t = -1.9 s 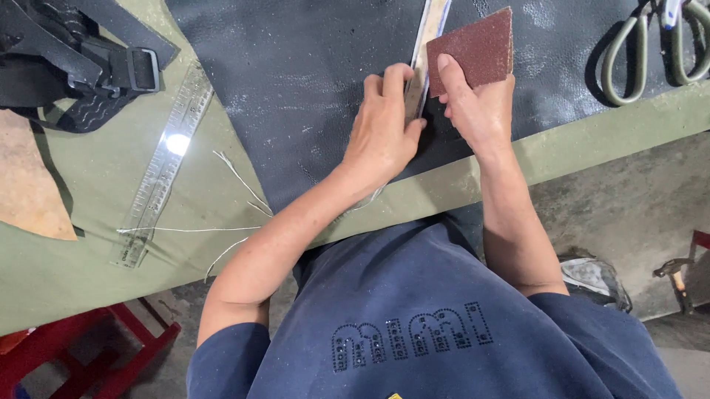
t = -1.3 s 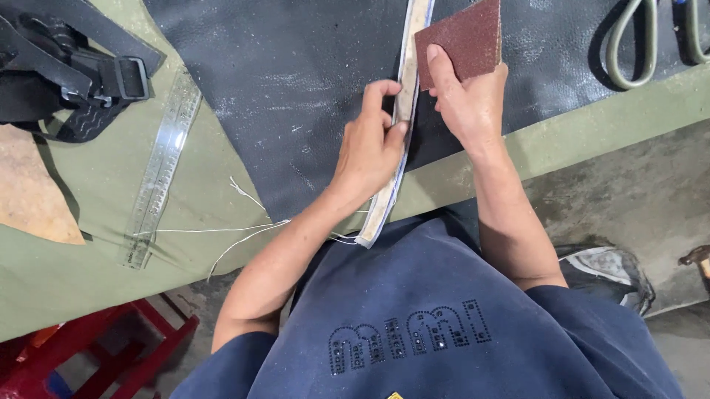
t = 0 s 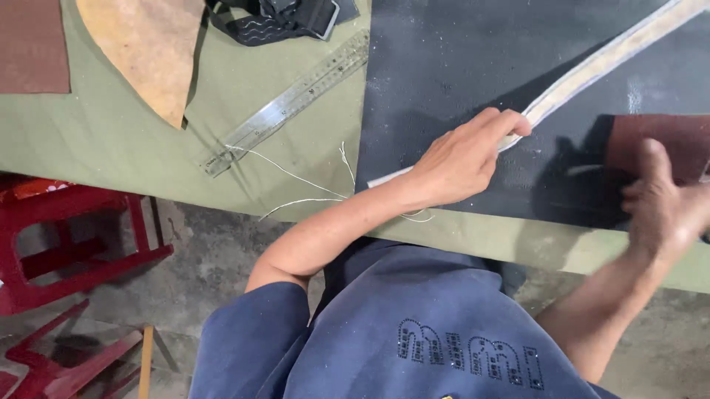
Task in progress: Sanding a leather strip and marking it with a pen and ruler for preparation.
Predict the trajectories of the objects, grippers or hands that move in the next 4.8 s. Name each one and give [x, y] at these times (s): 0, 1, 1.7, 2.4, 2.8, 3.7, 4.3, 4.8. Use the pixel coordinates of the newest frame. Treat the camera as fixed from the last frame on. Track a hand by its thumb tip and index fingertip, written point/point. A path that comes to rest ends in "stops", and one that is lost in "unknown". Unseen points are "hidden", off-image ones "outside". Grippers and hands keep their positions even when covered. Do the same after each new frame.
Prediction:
reddish-brown sandpaper: [659, 147] [659, 140] [659, 140] [659, 140] [659, 140] [703, 132] [683, 138] outside
tan and black stitched leather strap with threads: [544, 105] [196, 39] [176, 12] [285, 31] stops
white strip with blue lines: hidden hidden hidden [514, 163] [508, 147] [518, 154] [535, 132] [537, 132]
left hand: [489, 152]/[523, 136] [161, 41]/[141, 8] outside/[300, 14] [437, 135]/[442, 122] [407, 82]/[392, 79] [511, 162]/[534, 140] [538, 122]/[546, 106] [524, 125]/[540, 107]
right hand: [654, 142]/[651, 162] outside outside/[329, 2] [601, 173]/[619, 177] [620, 152]/[641, 168] [691, 122]/outside [673, 133]/[703, 121] outside

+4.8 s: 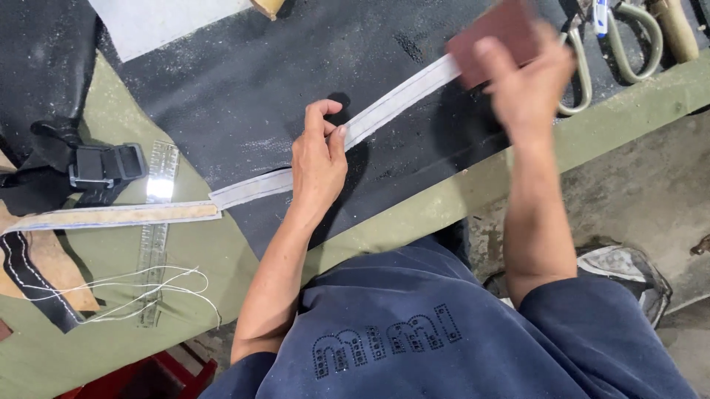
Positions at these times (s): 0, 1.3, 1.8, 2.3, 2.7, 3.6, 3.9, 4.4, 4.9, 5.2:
reddish-brown sandpaper: [493, 42] [389, 186] [495, 27] [386, 88] [384, 92] outside stops
white strip with blue lines: [353, 131] [298, 143] [356, 116] [347, 120] [342, 118] [352, 110] [340, 117] [338, 131] [329, 132] [329, 132]
blue and white pen: [600, 16] [600, 16] [600, 16] [600, 16] [600, 16] [600, 16] [600, 16] [600, 16] outside [498, 5]
left hand: [338, 132]/[338, 111] [272, 133]/[232, 74] [284, 155]/[269, 134] [291, 165]/[260, 141] [278, 161]/[256, 142] [253, 174]/[231, 158] [231, 171]/[216, 160] [239, 171]/[215, 157] [235, 215]/[203, 201] [267, 303]/[268, 296]
right hand: [481, 44]/[498, 21] [382, 202]/[374, 181] [474, 43]/[495, 12] [369, 94]/[374, 84] [369, 100]/[381, 94] [505, 7]/outside [497, 32]/outside outside outside [495, 14]/[492, 6]

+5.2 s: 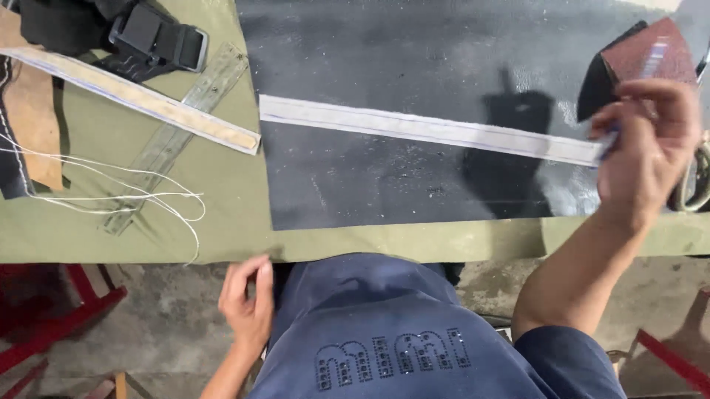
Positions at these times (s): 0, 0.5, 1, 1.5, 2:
blue and white pen: [633, 94] [545, 57] [536, 72] stops
left hand: [262, 265]/[265, 258] [275, 297]/[278, 300] [298, 278]/[303, 281] [279, 263]/[290, 265] [277, 283]/[278, 292]
right hand: [621, 99]/[625, 92] [564, 75]/[563, 47] outside outside/[705, 142] unknown

